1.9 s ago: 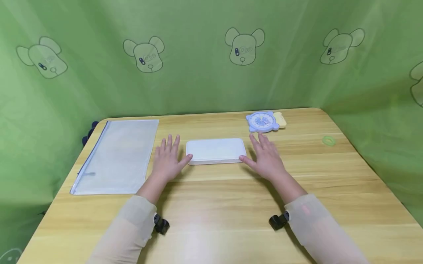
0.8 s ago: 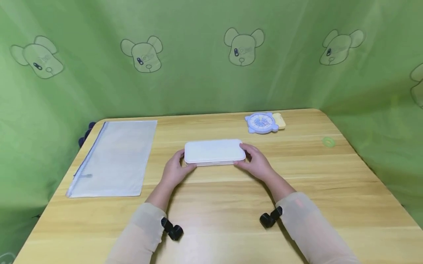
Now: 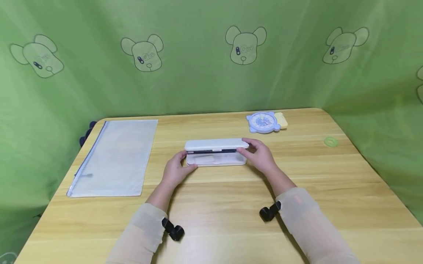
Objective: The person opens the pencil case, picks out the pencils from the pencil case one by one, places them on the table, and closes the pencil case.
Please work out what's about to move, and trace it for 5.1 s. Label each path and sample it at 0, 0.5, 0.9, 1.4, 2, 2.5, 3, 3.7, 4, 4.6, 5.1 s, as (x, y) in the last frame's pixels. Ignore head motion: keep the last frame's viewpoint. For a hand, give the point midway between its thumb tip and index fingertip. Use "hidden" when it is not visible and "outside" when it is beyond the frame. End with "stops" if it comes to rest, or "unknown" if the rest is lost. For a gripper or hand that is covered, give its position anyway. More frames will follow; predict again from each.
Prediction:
right hand: (250, 143) (252, 136) (255, 128) (255, 125) (253, 123) (253, 123) (246, 133) (235, 145) (235, 145) (235, 145) (240, 143)

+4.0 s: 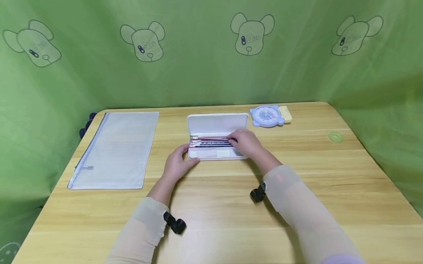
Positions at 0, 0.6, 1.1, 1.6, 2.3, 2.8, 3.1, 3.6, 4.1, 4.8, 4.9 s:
red pencil: (218, 139) (218, 140) (223, 137) (252, 136) (284, 143) stops
right hand: (238, 140) (238, 140) (243, 138) (274, 139) (304, 145) (304, 145) (295, 140) (258, 140) (244, 145) stops

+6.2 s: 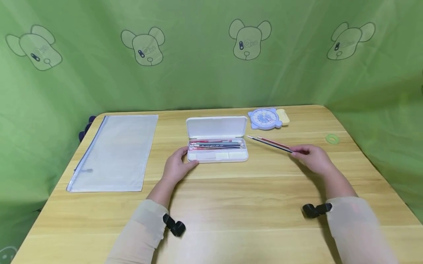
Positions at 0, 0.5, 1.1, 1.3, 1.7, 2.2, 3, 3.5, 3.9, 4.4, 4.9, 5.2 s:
dark blue pencil: (274, 145) (281, 149) stops
dark blue pencil: hidden hidden hidden hidden hidden hidden (219, 145) (219, 143) (226, 137) (252, 138) (278, 150) (280, 154)
right hand: (298, 150) (306, 154) (307, 155) (306, 153) (284, 145) (251, 141) (240, 144) (240, 143) (247, 139) (272, 142) (296, 152) (300, 156)

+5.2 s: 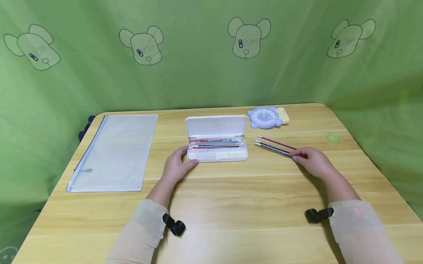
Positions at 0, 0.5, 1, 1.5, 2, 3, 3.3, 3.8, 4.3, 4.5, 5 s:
teal pencil: hidden hidden hidden hidden hidden (217, 144) (218, 142) (227, 136) (252, 139) (267, 144) (281, 157)
right hand: (300, 155) (301, 157) (297, 151) (269, 141) (244, 140) (240, 142) (240, 141) (251, 139) (277, 144) (290, 150) (304, 160)

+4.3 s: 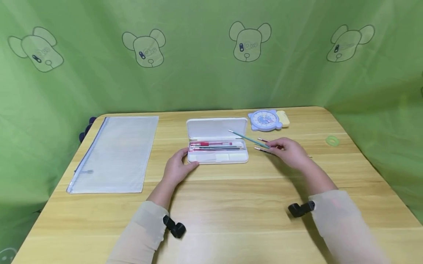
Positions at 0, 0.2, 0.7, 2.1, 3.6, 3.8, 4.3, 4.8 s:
teal pencil: (252, 141) (267, 146) (281, 159) stops
teal pencil: hidden hidden hidden hidden (218, 148) (218, 147) (218, 146) (224, 140)
right hand: (278, 147) (291, 152) (304, 163) (289, 152) (239, 146) (238, 146) (238, 145) (248, 142)

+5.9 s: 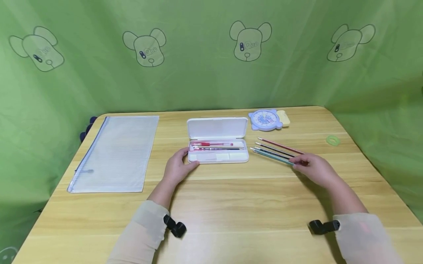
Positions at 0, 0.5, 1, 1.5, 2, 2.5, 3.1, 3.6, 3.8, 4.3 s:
teal pencil: (278, 159) (284, 163) (285, 165) (285, 165) (285, 165) (285, 165) (285, 165) (285, 165) (285, 165) hidden
yellow pencil: (219, 147) (219, 147) (219, 147) (219, 147) (219, 147) (219, 147) (218, 148) (218, 146) (219, 143) (231, 141)
right hand: (300, 163) (306, 168) (304, 165) (277, 150) (249, 143) (239, 145) (237, 146) (238, 146) (238, 144) (252, 143)

